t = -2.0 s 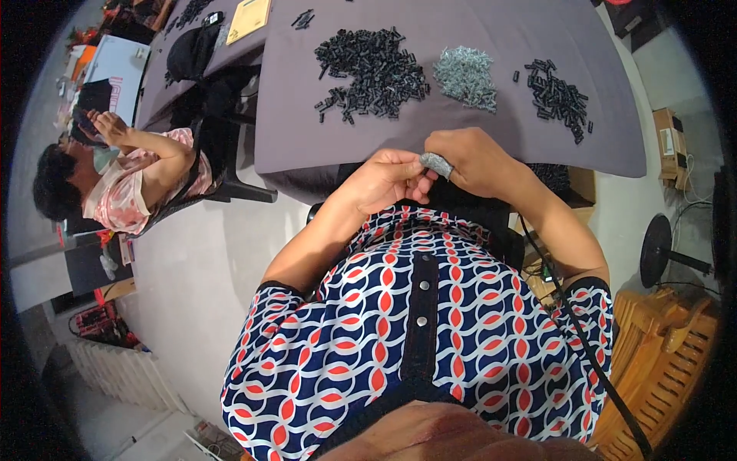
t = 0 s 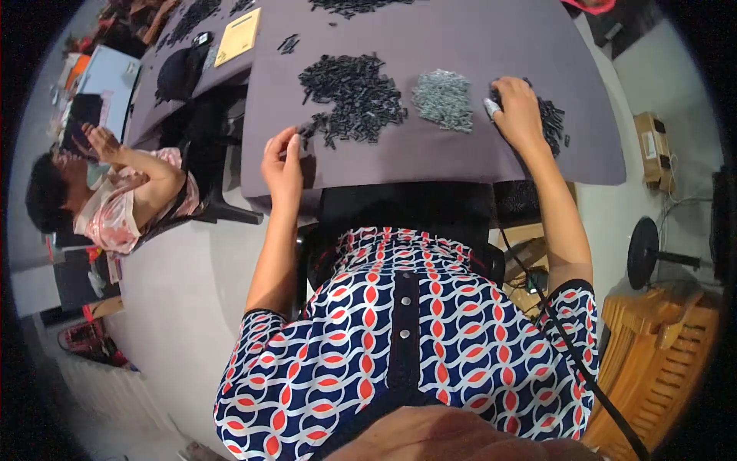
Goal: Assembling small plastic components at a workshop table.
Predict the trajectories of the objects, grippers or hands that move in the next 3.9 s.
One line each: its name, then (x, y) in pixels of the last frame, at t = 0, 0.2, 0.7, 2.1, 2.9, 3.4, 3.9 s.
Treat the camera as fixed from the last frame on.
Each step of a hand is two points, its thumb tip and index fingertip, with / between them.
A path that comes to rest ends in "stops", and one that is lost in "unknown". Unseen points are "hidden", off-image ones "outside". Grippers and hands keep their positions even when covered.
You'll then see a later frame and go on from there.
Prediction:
black plastic tube: hidden hidden (308, 128) (307, 138) (306, 140) (413, 119) (421, 136)
left hand: (296, 138)/(297, 131) (294, 141)/(291, 131) (307, 135)/(302, 127) (301, 148)/(299, 141) (303, 148)/(301, 140) (405, 139)/(408, 118) (417, 140)/(420, 133)
right hand: (497, 103)/(498, 84) (497, 102)/(492, 83) (498, 102)/(494, 87) (442, 147)/(424, 126) (434, 125)/(419, 114) (428, 128)/(424, 121) (432, 139)/(425, 135)

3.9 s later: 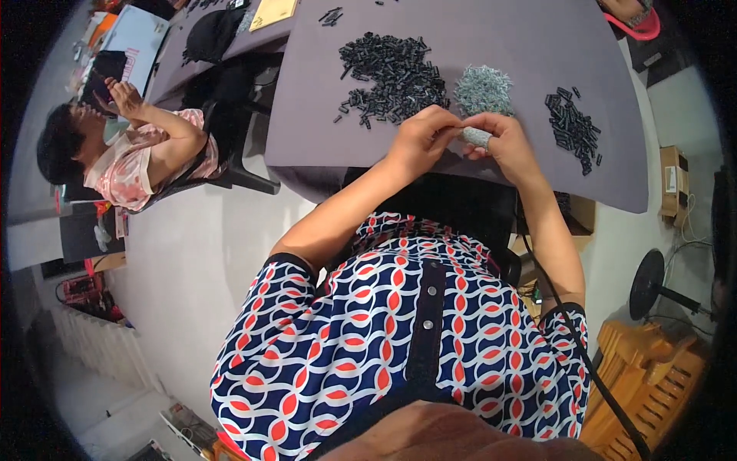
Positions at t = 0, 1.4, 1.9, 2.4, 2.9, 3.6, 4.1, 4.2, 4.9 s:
black plastic tube: (337, 119) (337, 119) (338, 110) (341, 115) (421, 145) (423, 147) (421, 144) (425, 147) (434, 158)
left hand: (455, 132)/(458, 125) (331, 108)/(329, 102) (346, 113)/(340, 103) (343, 113)/(343, 106) (414, 146)/(421, 142) (416, 145)/(424, 141) (409, 137)/(417, 135) (412, 138)/(419, 136) (426, 158)/(433, 153)
right hand: (469, 134)/(463, 129) (469, 145)/(469, 132) (467, 148)/(466, 136) (464, 144)/(467, 135) (442, 148)/(442, 140) (447, 158)/(445, 146) stops

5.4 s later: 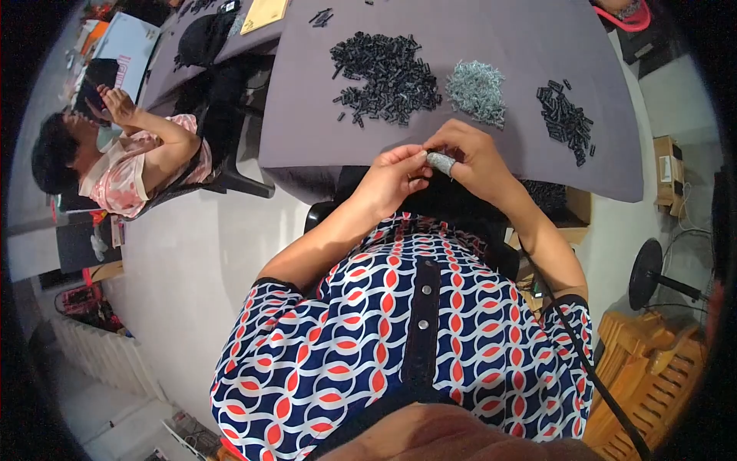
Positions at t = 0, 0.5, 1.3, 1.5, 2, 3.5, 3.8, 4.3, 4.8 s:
black plastic tube: (426, 153) (426, 162) (415, 152) (409, 146) (414, 142) (427, 146) (423, 149) (415, 152) (420, 149)
left hand: (420, 153)/(427, 150) (418, 162)/(425, 162) (406, 153)/(413, 151) (398, 146)/(408, 144) (404, 142)/(414, 142) (416, 147)/(424, 145) (412, 149)/(422, 147) (406, 155)/(416, 148) (408, 150)/(416, 141)
right hand: (442, 157)/(431, 143) (441, 170)/(430, 156) (456, 143)/(451, 130) (466, 131)/(460, 120) (436, 146)/(433, 138) (446, 152)/(433, 136) (452, 129)/(448, 116) (465, 126)/(461, 114) (433, 157)/(425, 140)

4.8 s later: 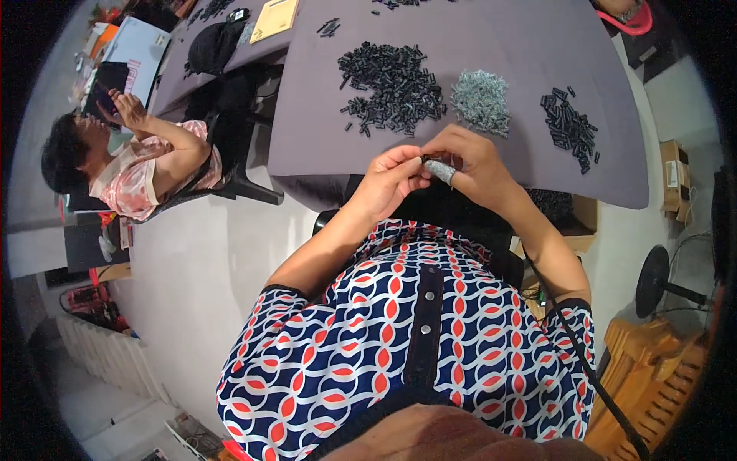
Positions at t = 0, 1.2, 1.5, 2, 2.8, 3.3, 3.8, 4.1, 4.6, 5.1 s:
black plastic tube: (424, 158) (331, 127) (334, 130) (335, 130) (339, 136) (335, 131) (382, 142) (376, 145) stops
small black plastic piece: hidden hidden hidden hidden hidden (397, 40) (423, 120) (412, 95) (410, 97) hidden
left hand: (413, 159)/(420, 151) (326, 133)/(331, 129) (327, 135)/(332, 130) (330, 134)/(334, 130) (332, 141)/(337, 136) (329, 134)/(334, 130) (372, 147)/(379, 140) (369, 149)/(375, 144) stops
right hand: (437, 166)/(428, 150) (369, 77)/(355, 75) (349, 82)/(347, 83) (351, 79)/(348, 75) (369, 15)/(363, 15) (400, 34)/(388, 26) (430, 124)/(426, 116) (419, 101)/(414, 96) stops

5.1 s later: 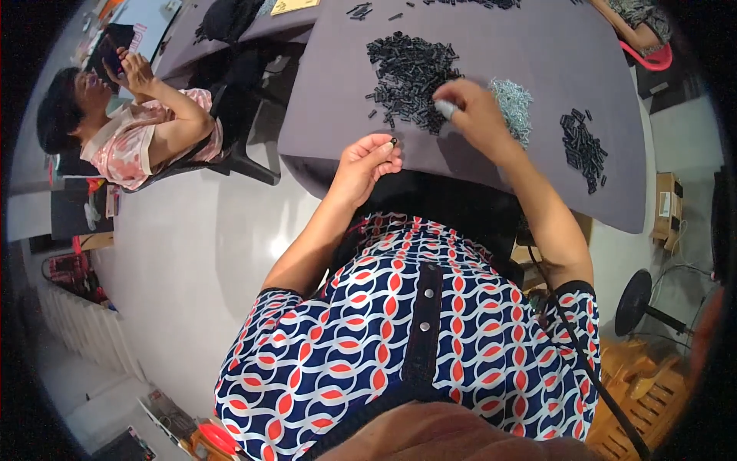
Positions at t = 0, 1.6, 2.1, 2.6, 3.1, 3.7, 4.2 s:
black plastic tube: (394, 141) (424, 149) (430, 157) (435, 145) (434, 148) (439, 146) hidden
left hand: (385, 144)/(392, 139) (414, 151)/(421, 149) (419, 155)/(426, 153) (425, 147)/(432, 147) (425, 147)/(432, 147) (429, 145)/(435, 144) (435, 152)/(445, 158)
right hand: (443, 102)/(440, 91) (434, 151)/(432, 141) (444, 157)/(440, 150) (460, 150)/(444, 126) (455, 150)/(440, 138) (445, 160)/(443, 132) (441, 164)/(449, 152)

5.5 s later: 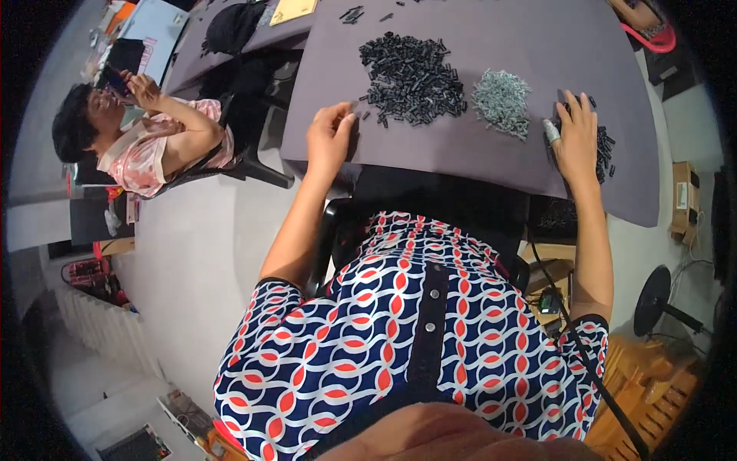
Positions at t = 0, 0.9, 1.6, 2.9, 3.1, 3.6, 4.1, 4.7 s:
black plastic tube: hidden hidden hidden hidden hidden (365, 97) (435, 126) (439, 137)
left hand: (350, 116)/(346, 107) (367, 102)/(363, 93) (369, 94)/(365, 86) (373, 86)/(370, 82) (373, 86)/(371, 83) (360, 90)/(366, 94) (431, 125)/(433, 123) (433, 142)/(436, 138)
right hand: (554, 125)/(562, 103) (546, 136)/(546, 112) (538, 143)/(532, 119) (515, 143)/(509, 126) (501, 137)/(493, 125) (488, 133)/(483, 122) (442, 139)/(437, 127) (448, 144)/(443, 134)

